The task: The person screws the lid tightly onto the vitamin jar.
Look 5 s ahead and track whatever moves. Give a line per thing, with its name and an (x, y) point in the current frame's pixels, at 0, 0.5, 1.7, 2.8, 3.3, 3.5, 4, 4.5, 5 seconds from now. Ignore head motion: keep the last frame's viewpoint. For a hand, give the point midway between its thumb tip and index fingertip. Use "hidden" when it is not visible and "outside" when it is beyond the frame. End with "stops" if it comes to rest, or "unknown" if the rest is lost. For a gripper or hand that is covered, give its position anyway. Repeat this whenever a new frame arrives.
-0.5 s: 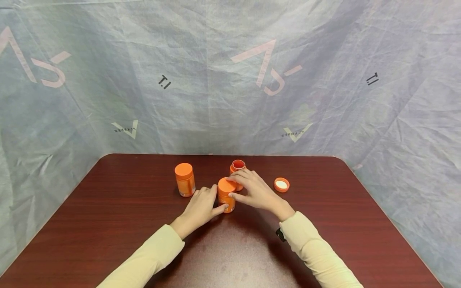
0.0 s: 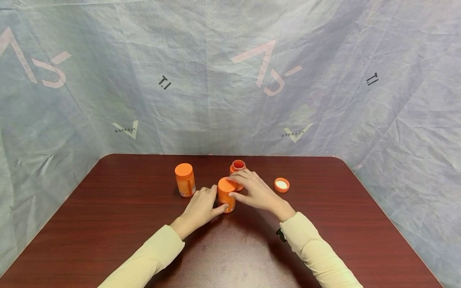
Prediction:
orange vitamin jar with lid: (227, 196) (227, 196) (219, 188) (211, 184) (206, 181) stops
left hand: (224, 199) (225, 196) (216, 189) (209, 180) (213, 173) (215, 171) (225, 170) (230, 172) (234, 171)
right hand: (229, 188) (231, 186) (256, 176) (278, 179) (280, 181) (280, 183) (280, 185) (282, 184) (279, 180)

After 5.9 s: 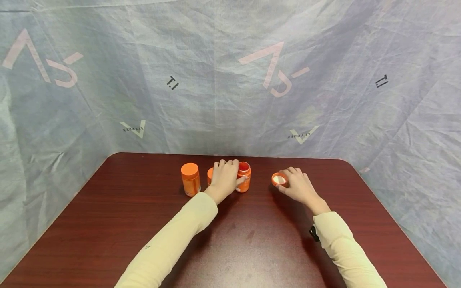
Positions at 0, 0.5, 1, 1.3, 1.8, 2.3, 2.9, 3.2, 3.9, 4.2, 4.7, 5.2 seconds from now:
orange vitamin jar: (243, 178) (244, 180) (244, 184) (245, 185) (246, 188) (247, 192) (247, 196) (246, 197) (244, 199) stops
orange lid with white liner: (279, 180) (277, 180) (274, 179) (273, 179) (272, 179) (270, 179) (269, 179) (268, 179) (265, 182) stops
left hand: (242, 172) (242, 175) (243, 179) (244, 180) (246, 183) (247, 187) (246, 190) (246, 191) (243, 194) (241, 194) stops
right hand: (279, 180) (276, 180) (273, 180) (272, 179) (271, 180) (269, 179) (268, 180) (267, 180) (265, 182) stops

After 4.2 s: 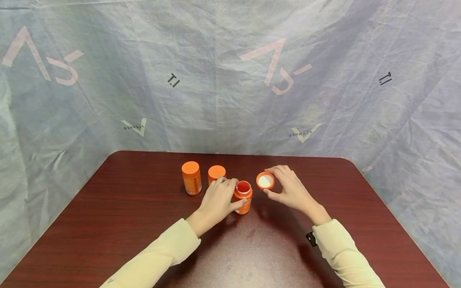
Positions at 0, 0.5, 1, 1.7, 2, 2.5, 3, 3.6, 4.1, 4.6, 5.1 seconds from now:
orange lid with white liner: (265, 181) (264, 181) (263, 182) (261, 182) (260, 182) (259, 182) (259, 181) (258, 180) (258, 180) stops
right hand: (265, 182) (264, 182) (263, 182) (260, 182) (259, 182) (258, 183) stops

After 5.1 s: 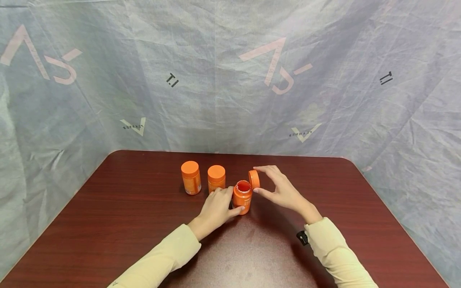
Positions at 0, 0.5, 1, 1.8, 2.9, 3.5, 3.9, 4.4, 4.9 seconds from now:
orange lid with white liner: (254, 180) (252, 181) (249, 181) (246, 183) (244, 185) stops
right hand: (256, 180) (253, 181) (250, 184) (247, 188) stops

